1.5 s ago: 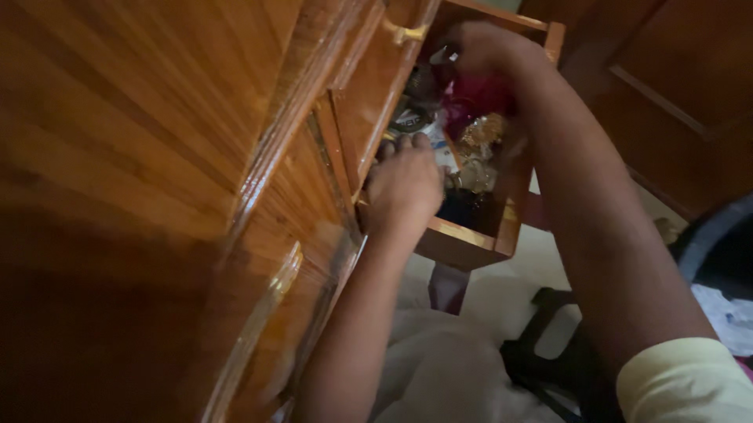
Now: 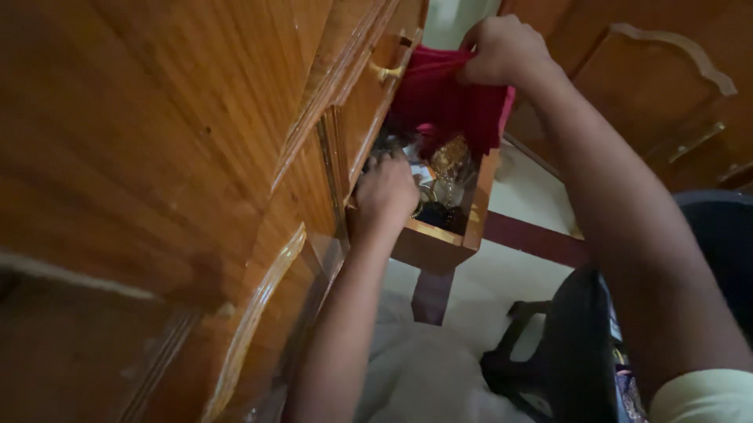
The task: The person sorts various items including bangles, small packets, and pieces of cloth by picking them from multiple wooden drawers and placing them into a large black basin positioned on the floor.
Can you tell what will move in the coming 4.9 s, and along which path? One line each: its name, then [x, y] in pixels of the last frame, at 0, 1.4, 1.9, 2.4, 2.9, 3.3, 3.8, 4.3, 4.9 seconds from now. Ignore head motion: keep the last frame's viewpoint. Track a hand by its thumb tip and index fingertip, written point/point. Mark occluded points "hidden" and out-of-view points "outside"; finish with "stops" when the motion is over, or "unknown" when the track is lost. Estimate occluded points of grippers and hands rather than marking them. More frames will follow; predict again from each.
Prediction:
crimson folded cloth: [453, 94] [527, 209] [710, 329] [643, 408] stops
bright orange-red cloth: hidden [524, 153] outside outside stops
magenta cloth: hidden [592, 142] outside outside stops
white and orange printed packet: [416, 167] [416, 167] [416, 167] [416, 167] [416, 167] [418, 143] [445, 113] outside [728, 399]
left hand: [410, 178]/[395, 157] [603, 204]/[589, 180] outside [482, 205]/[467, 191] [409, 170]/[409, 167] [411, 157]/[408, 143] [424, 137]/[417, 119] [427, 182]/[424, 151] [430, 137]/[433, 131]
right hand: [466, 83]/[467, 51] [680, 257]/[658, 187] outside [734, 262]/[728, 228] [452, 182]/[439, 161] [447, 175]/[441, 159] [471, 113]/[479, 97] outside outside

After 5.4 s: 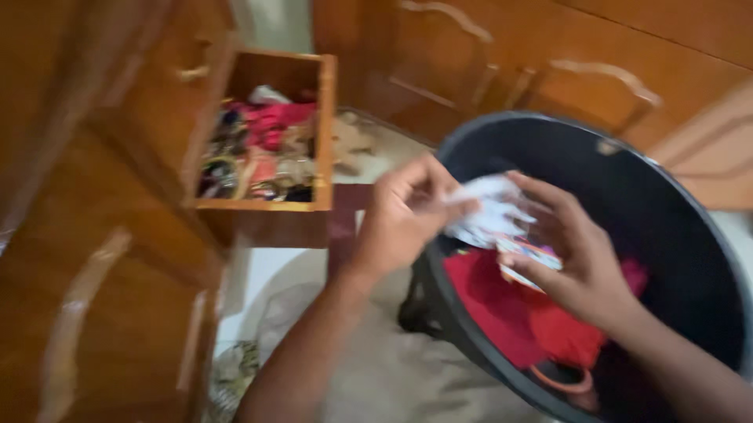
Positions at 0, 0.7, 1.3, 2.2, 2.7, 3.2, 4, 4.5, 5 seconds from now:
white and orange printed packet: [532, 261] [532, 261] [532, 261] [532, 261] [532, 261] [532, 261] [520, 256] [526, 267] [532, 277]
white bangles in clear wrapper: [494, 211] [623, 348] [578, 360] stops
small brown pouch: hidden hidden hidden [242, 156] [279, 148] [499, 216] [539, 273] [528, 265] [518, 257]
left hand: [463, 201]/[431, 194] [491, 224]/[476, 226] [351, 244]/[323, 192] [319, 203]/[301, 197] [320, 201]/[299, 205] [319, 196]/[302, 179] [295, 202]/[281, 196] [331, 210]/[303, 184] [320, 214]/[299, 202]
right hand: [509, 251]/[519, 192] [642, 294]/[639, 291] [477, 188]/[463, 168] [257, 153]/[254, 148] [277, 127]/[277, 121] [507, 183]/[514, 172] [536, 294]/[528, 262] [449, 245]/[453, 233] [232, 162]/[228, 157]

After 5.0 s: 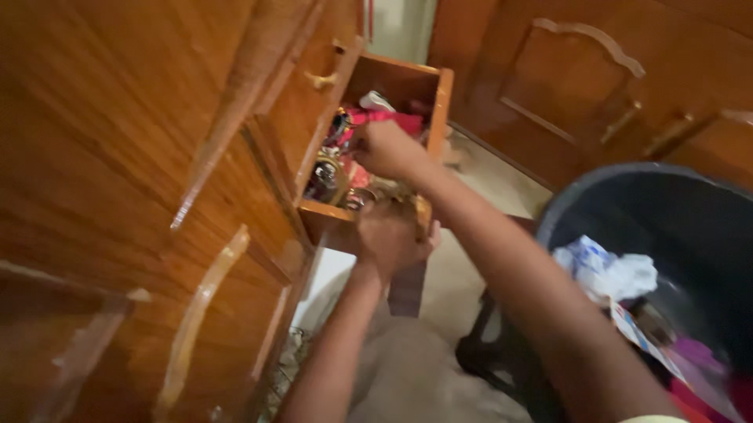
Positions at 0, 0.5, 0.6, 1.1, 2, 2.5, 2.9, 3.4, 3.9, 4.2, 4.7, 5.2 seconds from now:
large tan ring: [327, 180] [339, 177] [344, 174] [416, 115] [645, 308] [624, 309] [642, 323] stops
gold ornament in clear bag: [403, 150] [403, 150] [403, 150] [403, 150] [403, 150] [403, 150] [403, 150] [390, 152] [410, 127] [556, 202] [693, 290] [650, 321]
left hand: [432, 228]/[411, 211] [434, 224]/[415, 221] [432, 225]/[416, 220] [435, 220]/[409, 215] [433, 216]/[412, 199] [434, 221]/[410, 200] [438, 218]/[407, 196] [445, 212]/[412, 216] [433, 175]/[386, 158] [562, 235]/[545, 189] [670, 313]/[671, 270] [653, 356]/[651, 305]
right hand: [355, 159]/[351, 153] [346, 171]/[355, 158] [353, 160]/[359, 147] [440, 103]/[438, 89] [675, 305]/[685, 299] [635, 325]/[648, 316] [567, 229]/[553, 162] [407, 158]/[386, 148] [450, 101]/[437, 95] [643, 173]/[639, 161] outside outside

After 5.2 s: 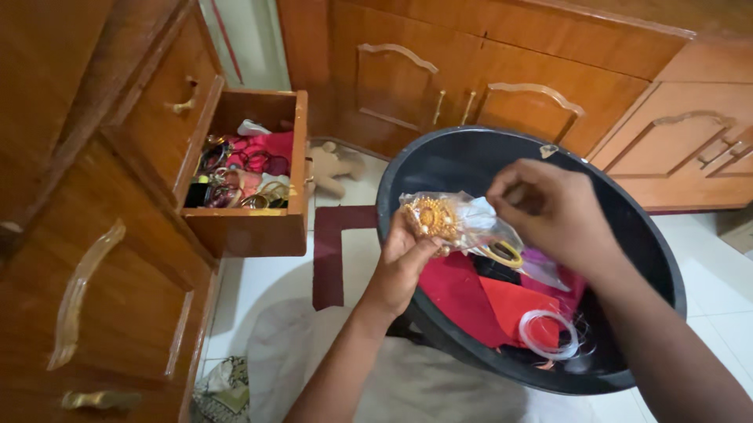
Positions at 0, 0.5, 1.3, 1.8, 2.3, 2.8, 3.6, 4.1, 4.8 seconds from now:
gold ornament in clear bag: [435, 219] [451, 238] [477, 249] [519, 268] [496, 255] stops
folded white strap: [252, 128] [252, 128] [252, 128] [252, 128] [252, 128] [252, 128] [258, 124] [266, 138] [412, 142]
left hand: [436, 238]/[432, 207] [458, 257]/[444, 218] [474, 264]/[465, 231] [473, 277]/[431, 222] [307, 234]/[265, 203] [294, 213]/[267, 218] [296, 212]/[269, 215] [266, 181]/[244, 168] [269, 180]/[269, 177]
right hand: [497, 214]/[497, 199] [491, 236]/[496, 214] [566, 194]/[545, 176] [500, 268]/[478, 246] [450, 197]/[451, 184] [259, 147]/[242, 136] [266, 117]/[260, 102] [278, 131]/[265, 118] [434, 132]/[428, 118]

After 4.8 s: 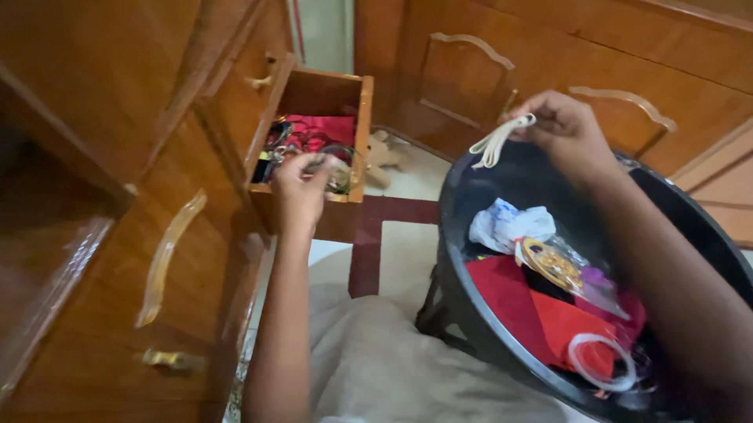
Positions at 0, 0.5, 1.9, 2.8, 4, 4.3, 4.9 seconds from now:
folded white strap: [499, 140] [560, 250] hidden [535, 307] hidden hidden hidden
thin dark hair tie: hidden hidden [302, 140] [481, 273] hidden hidden hidden
left hand: [341, 164]/[340, 162] [534, 286]/[517, 264] [326, 228]/[303, 189] [328, 227]/[298, 184] [403, 305]/[375, 290] [407, 308]/[382, 301] [403, 309]/[378, 300]
right hand: [522, 131]/[519, 116] [588, 248]/[575, 232] [313, 152]/[312, 145] [439, 137]/[432, 129] [302, 142]/[286, 135] [293, 147]/[280, 144] [287, 169]/[287, 161]

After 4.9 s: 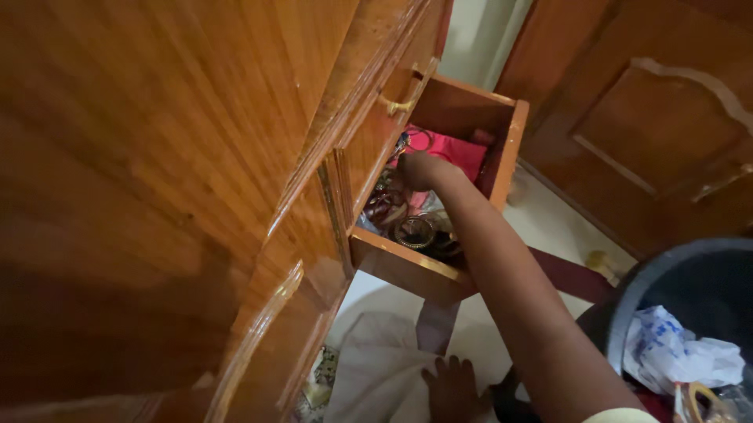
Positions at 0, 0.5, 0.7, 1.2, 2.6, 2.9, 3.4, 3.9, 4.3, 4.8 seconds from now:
right hand: [400, 188]/[401, 176] [421, 202]/[407, 185] [416, 199]/[408, 182] [405, 190]/[402, 158] [406, 173]/[414, 167] [403, 177]/[408, 177] [398, 178]/[414, 171] [405, 183]/[414, 176] [420, 160]/[421, 147] [438, 175]/[434, 170]

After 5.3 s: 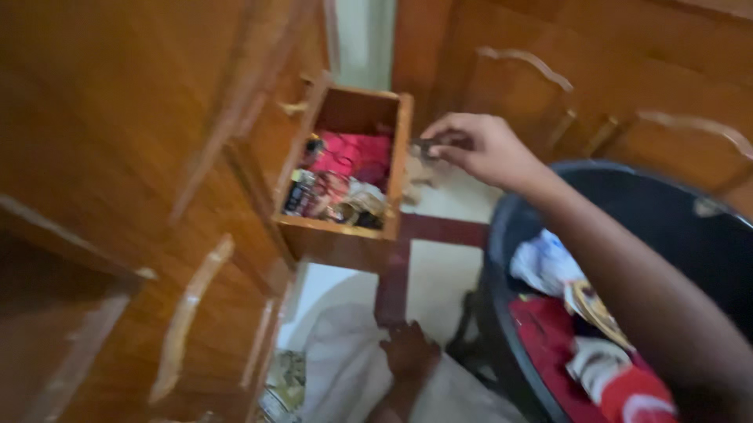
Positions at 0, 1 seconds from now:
small dark hair clip: [424, 147] [546, 330]
left hand: [433, 343]/[412, 326] [423, 308]/[408, 272]
right hand: [441, 153]/[431, 141] [529, 238]/[519, 227]

